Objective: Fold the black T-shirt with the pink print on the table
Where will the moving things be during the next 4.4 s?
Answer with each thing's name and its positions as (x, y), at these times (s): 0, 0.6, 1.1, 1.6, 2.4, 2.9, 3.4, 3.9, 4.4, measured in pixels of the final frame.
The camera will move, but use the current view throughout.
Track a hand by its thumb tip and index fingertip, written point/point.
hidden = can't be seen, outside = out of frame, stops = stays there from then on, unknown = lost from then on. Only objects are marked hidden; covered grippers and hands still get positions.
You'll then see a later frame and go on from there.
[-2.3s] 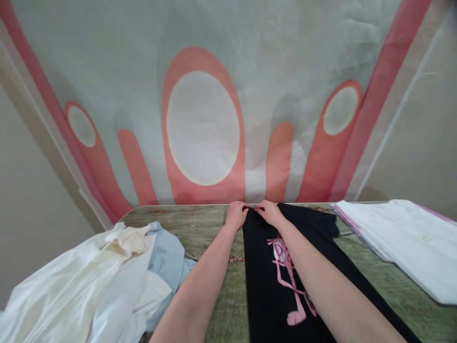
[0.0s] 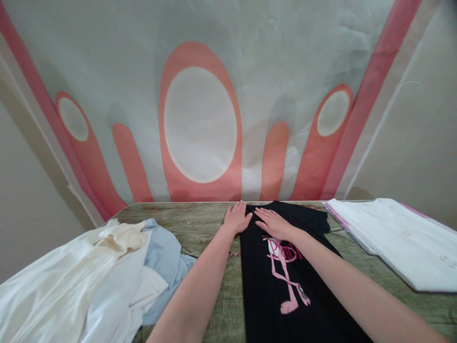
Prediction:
left hand: (251, 214)/(247, 204) (255, 212)/(253, 210) (259, 216)/(254, 207) (253, 216)/(253, 206) (267, 235)/(256, 218) (266, 232)/(257, 217) (266, 233)/(257, 216) (276, 238)/(270, 220) (277, 241)/(272, 224)
right hand: (257, 223)/(254, 213) (258, 240)/(255, 224) (267, 251)/(264, 228) (287, 290)/(278, 254) outside/(276, 303) outside/(321, 312) (308, 244)/(304, 228) (318, 211)/(322, 212) (298, 200)/(295, 189)

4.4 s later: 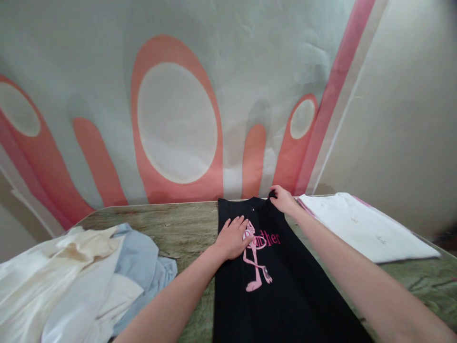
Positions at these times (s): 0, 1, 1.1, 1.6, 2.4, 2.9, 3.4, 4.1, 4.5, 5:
left hand: (254, 237)/(250, 221) (253, 203)/(251, 197) (255, 201)/(253, 195) (264, 198)/(261, 198) (258, 212)/(257, 205) (255, 224)/(258, 222) (254, 223)/(258, 221) (251, 219)/(258, 216) (249, 222)/(255, 222) (249, 219)/(253, 218)
right hand: (273, 198)/(271, 188) (319, 313)/(312, 296) (322, 317)/(312, 297) (323, 327)/(303, 316) (316, 295)/(306, 292) (285, 233)/(280, 230) (268, 209)/(263, 205) (261, 196)/(260, 199) (263, 198)/(261, 198) (260, 232)/(261, 234)

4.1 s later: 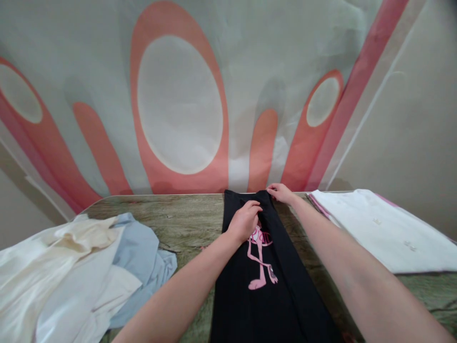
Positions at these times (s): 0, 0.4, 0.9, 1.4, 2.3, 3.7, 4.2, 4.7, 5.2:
black T-shirt with pink print: (258, 252) (257, 250) (257, 251) (258, 251) (259, 251) (257, 237) stops
left hand: (256, 215)/(264, 212) (254, 218)/(261, 218) (254, 215)/(259, 214) (254, 217)/(259, 216) (257, 233)/(250, 225) (285, 248)/(269, 229) (316, 297)/(302, 254) (321, 342)/(305, 267) (293, 283)/(286, 256)
right hand: (268, 190)/(266, 193) (270, 192)/(268, 192) (266, 230)/(267, 232) (276, 263)/(281, 264) (278, 229)/(275, 218) (288, 237)/(279, 225) (290, 237)/(281, 227) (292, 238)/(282, 227) (288, 251)/(276, 240)

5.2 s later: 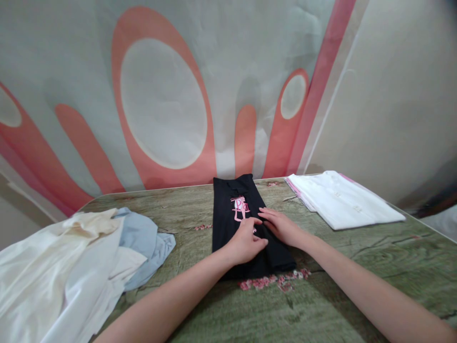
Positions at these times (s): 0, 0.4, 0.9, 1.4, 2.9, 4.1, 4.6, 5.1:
left hand: (267, 242)/(263, 225) (267, 242)/(263, 218) (256, 239)/(265, 238) (268, 244)/(271, 229) (264, 246)/(271, 238) (282, 278)/(282, 264) (285, 272)/(284, 262) (275, 259)/(274, 237)
right hand: (266, 223)/(258, 216) (265, 225)/(258, 216) (265, 227)/(258, 217) (284, 245)/(270, 236) (296, 265)/(280, 254) (304, 256)/(298, 255) (302, 269)/(300, 271) (298, 267)/(304, 273)

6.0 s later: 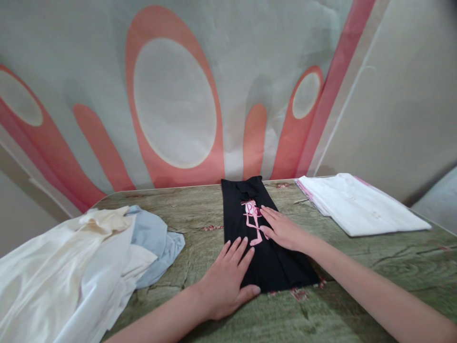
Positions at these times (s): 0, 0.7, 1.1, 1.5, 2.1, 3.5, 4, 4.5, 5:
black T-shirt with pink print: (253, 221) (253, 223) (257, 230) (261, 250) stops
left hand: (261, 291)/(258, 252) (253, 251)/(249, 226) (257, 272)/(255, 241) (263, 299)/(264, 271) (275, 212)/(271, 203) (278, 217)/(270, 203) (274, 210)/(267, 206) (249, 201)/(242, 204) (245, 203)/(243, 206)

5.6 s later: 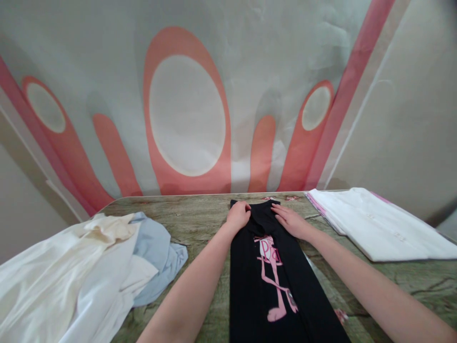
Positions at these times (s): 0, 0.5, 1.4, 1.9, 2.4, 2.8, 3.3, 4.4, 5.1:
left hand: (249, 212)/(251, 210) (251, 212)/(250, 205) (250, 209)/(249, 200) (235, 205)/(230, 198) (236, 207)/(236, 199) (235, 205)/(235, 203) (238, 204)/(242, 197) (245, 222)/(239, 210) (245, 223)/(237, 210)
right hand: (276, 216)/(270, 209) (277, 216)/(270, 209) (271, 222)/(264, 212) (268, 226)/(262, 213) (268, 226)/(262, 214) (268, 225)/(262, 213) (272, 218)/(269, 208) (248, 204)/(246, 206) (245, 205)/(245, 206)

